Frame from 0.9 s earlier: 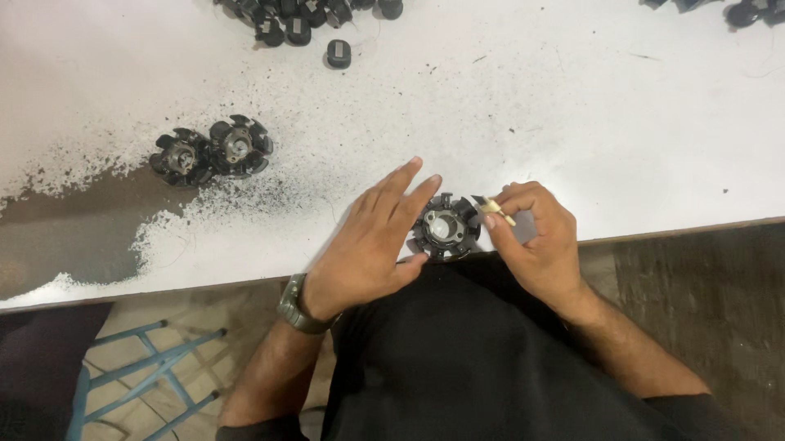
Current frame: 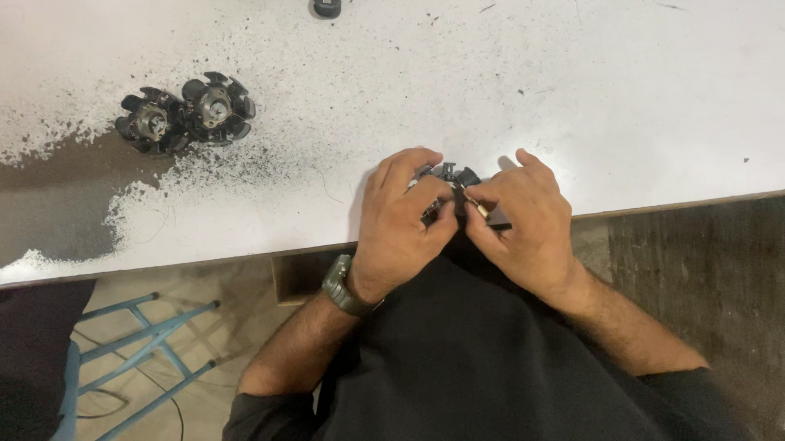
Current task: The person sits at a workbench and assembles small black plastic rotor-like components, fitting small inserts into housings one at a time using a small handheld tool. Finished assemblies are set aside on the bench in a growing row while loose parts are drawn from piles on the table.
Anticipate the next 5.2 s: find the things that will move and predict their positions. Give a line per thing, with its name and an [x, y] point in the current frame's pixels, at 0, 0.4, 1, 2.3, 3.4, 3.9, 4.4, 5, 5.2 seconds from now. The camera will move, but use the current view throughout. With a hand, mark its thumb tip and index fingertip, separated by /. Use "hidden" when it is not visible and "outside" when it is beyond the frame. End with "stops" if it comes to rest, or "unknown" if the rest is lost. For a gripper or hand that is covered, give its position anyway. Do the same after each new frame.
black slotted rotor housing: [446, 196] [446, 193] [449, 197] [455, 209] [452, 206] [449, 205] [449, 204] [631, 10] [631, 10]
black slotted rotor housing: [217, 108] [217, 108] [217, 108] [217, 108] [217, 108] [217, 108] [217, 108] [334, 157] [424, 192]
small knife with pale handle: [477, 206] [481, 198] [487, 198] [481, 196] [475, 213] [464, 203] [452, 193] [525, 164] [496, 182]
left hand: [449, 206]/[445, 195] [453, 196]/[446, 190] [445, 193]/[430, 172] [434, 191]/[433, 177] [432, 192]/[430, 182] [425, 202]/[424, 186] [430, 210]/[427, 194] [368, 196]/[317, 98] [453, 227]/[419, 138]
right hand: [471, 204]/[475, 192] [476, 201]/[477, 190] [479, 199]/[484, 188] [471, 200]/[477, 187] [462, 210]/[473, 200] [458, 206]/[461, 196] [461, 199]/[461, 190] [522, 165]/[534, 156] [495, 186]/[508, 175]

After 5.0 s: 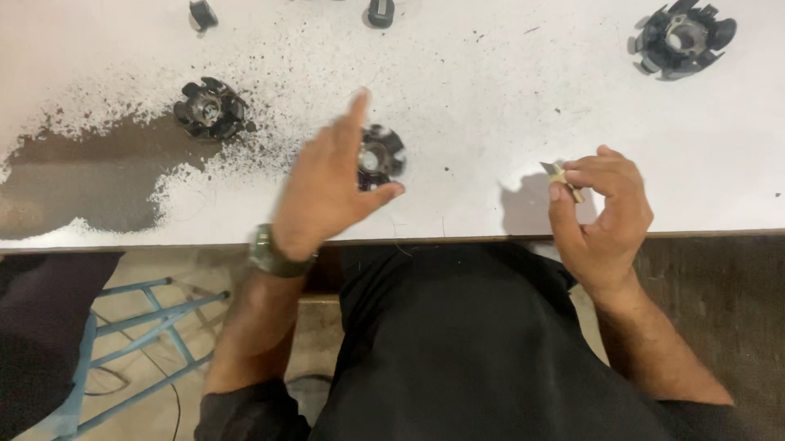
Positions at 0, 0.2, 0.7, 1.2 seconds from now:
black slotted rotor housing: [374, 158] [459, 199] [472, 201] [465, 202]
small knife with pale handle: [562, 180] [531, 195] [501, 208] [498, 209]
left hand: [401, 198]/[365, 101] [483, 235]/[460, 146] [467, 204]/[465, 186] [473, 210]/[471, 196]
right hand: [558, 180]/[572, 172] [529, 199]/[545, 188] [492, 212]/[499, 197] [487, 206]/[492, 195]

